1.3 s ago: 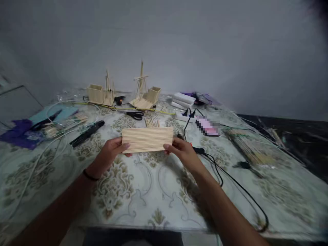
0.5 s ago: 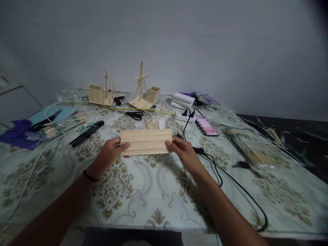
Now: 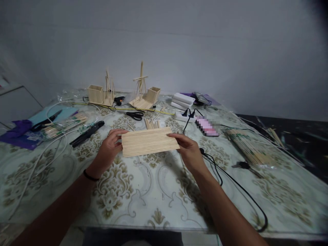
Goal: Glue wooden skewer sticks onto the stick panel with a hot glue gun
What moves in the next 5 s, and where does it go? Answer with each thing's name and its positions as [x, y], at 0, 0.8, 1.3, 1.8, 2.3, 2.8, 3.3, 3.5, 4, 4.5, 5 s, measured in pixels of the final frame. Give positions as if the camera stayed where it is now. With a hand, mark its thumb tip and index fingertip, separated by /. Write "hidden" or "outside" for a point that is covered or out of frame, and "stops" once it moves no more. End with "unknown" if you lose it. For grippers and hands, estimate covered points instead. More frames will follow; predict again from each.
wooden stick panel: [149, 141] [146, 138] [144, 138] [146, 133] [146, 137] [147, 136] [148, 140] stops
left hand: [127, 144]/[127, 133] [127, 139]/[124, 146] [123, 134]/[119, 134] [116, 131]/[122, 139] [119, 135]/[126, 135] [118, 135]/[126, 136] [118, 135]/[127, 137] [122, 137]/[127, 138] [126, 142]/[120, 139] [125, 138]/[121, 129] [125, 139]/[116, 127]
right hand: [169, 144]/[168, 136] [168, 140]/[168, 137] [166, 144]/[164, 138] [170, 142]/[166, 139] [172, 139]/[166, 136] [174, 138]/[167, 136] [176, 136]/[168, 138] [169, 140]/[167, 140] [168, 141]/[175, 138] [167, 142]/[168, 131] [169, 140]/[174, 131]

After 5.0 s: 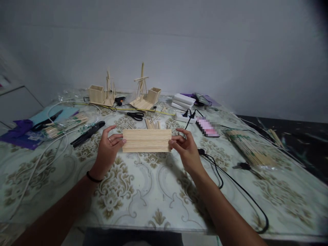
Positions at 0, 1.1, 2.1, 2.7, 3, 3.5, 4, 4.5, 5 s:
wooden stick panel: [147, 141] [146, 142] [145, 143] [146, 141] [143, 143] [134, 146] [142, 138] [147, 155] [143, 170]
left hand: [126, 140]/[117, 127] [128, 141]/[122, 133] [127, 142]/[121, 135] [132, 146]/[124, 127] [131, 144]/[120, 127] [134, 145]/[133, 142] [142, 156]/[142, 158] [143, 160]/[144, 165] [130, 149]/[138, 140]
right hand: [169, 140]/[174, 132] [168, 142]/[170, 133] [167, 143]/[169, 134] [168, 144]/[168, 132] [168, 146]/[162, 140] [146, 171]/[142, 158] [148, 161]/[149, 170] [148, 157]/[147, 163] [153, 153]/[149, 161]

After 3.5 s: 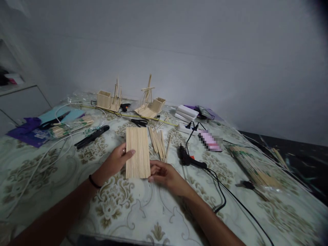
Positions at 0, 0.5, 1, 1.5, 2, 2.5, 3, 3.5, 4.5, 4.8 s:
wooden stick panel: [138, 152] [146, 146] [151, 163] [145, 178] [144, 164] [141, 172] [139, 169] [138, 162] stops
left hand: [138, 151]/[137, 149] [146, 164]/[145, 166] [147, 168]/[147, 173] [134, 156]/[142, 147] [126, 144]/[131, 138] [135, 146]/[133, 150] [133, 144]/[131, 149] [126, 139]/[125, 143] stops
right hand: [148, 179]/[144, 165] [151, 169]/[151, 179] [152, 166]/[149, 171] [157, 162]/[151, 169] [154, 168]/[169, 176] [150, 173]/[160, 182] [152, 168]/[159, 180] [157, 162]/[161, 177] [160, 162]/[160, 179] [159, 168]/[160, 182]

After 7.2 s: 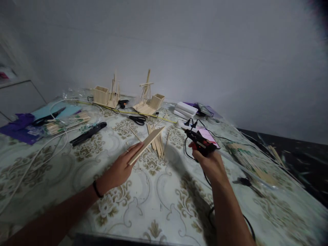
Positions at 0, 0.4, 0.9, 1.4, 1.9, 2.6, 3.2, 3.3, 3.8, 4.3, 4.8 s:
black hot glue gun: [200, 141] [170, 169] [164, 173] [164, 173] [167, 172] [171, 169] [172, 166] [173, 166] [172, 165] [173, 165] [176, 163]
left hand: [135, 158]/[145, 142] [133, 162]/[144, 141] [130, 167]/[146, 142] [130, 166]/[145, 142] [132, 163]/[145, 142] [135, 162]/[145, 142] stops
right hand: [191, 149]/[190, 145] [155, 175]/[162, 176] [149, 178]/[162, 183] [149, 180]/[161, 185] [152, 177]/[159, 180] [155, 172]/[158, 172] [157, 168]/[157, 171] [157, 167]/[158, 170] [156, 169]/[161, 172] [157, 167]/[158, 168] [158, 164]/[160, 167]

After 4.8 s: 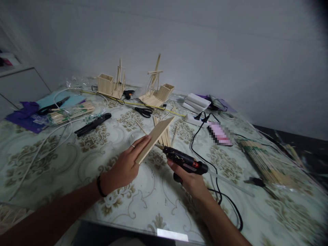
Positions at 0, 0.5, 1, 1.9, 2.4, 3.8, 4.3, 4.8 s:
black hot glue gun: [186, 161] [188, 159] [189, 157] [193, 155] [196, 155] [201, 151] [203, 150] [204, 150]
right hand: [165, 160]/[166, 163] [168, 158]/[170, 165] [169, 156]/[174, 167] [173, 154]/[175, 162] [176, 153]/[176, 157] [182, 148]/[182, 152] [184, 146]/[184, 151] [186, 146]/[185, 151]

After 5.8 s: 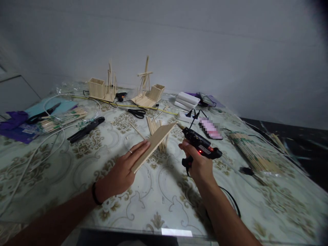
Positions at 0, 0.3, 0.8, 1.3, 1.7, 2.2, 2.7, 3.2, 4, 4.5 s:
wooden stick panel: [154, 143] [154, 144] [146, 139] [137, 134] [140, 144] [149, 184] [147, 189] stops
black hot glue gun: [200, 144] [200, 144] [187, 140] [187, 141] [187, 143] [187, 146] stops
single wooden skewer: [167, 141] [167, 141] [167, 141] [167, 141] [169, 153] [173, 170] [161, 175] [159, 179] [156, 182] [155, 186]
left hand: [137, 162]/[151, 143] [135, 162]/[150, 143] [139, 153]/[146, 140] [133, 143]/[137, 147] [127, 145]/[126, 151] [137, 154]/[138, 139] [138, 151]/[141, 140] [138, 152]/[142, 145] stops
right hand: [182, 142]/[183, 145] [183, 141]/[183, 145] [181, 143]/[185, 143] [168, 135]/[170, 133] [166, 127]/[168, 123] [163, 151]/[160, 146] [157, 167]/[147, 151] [156, 170]/[147, 152] stops

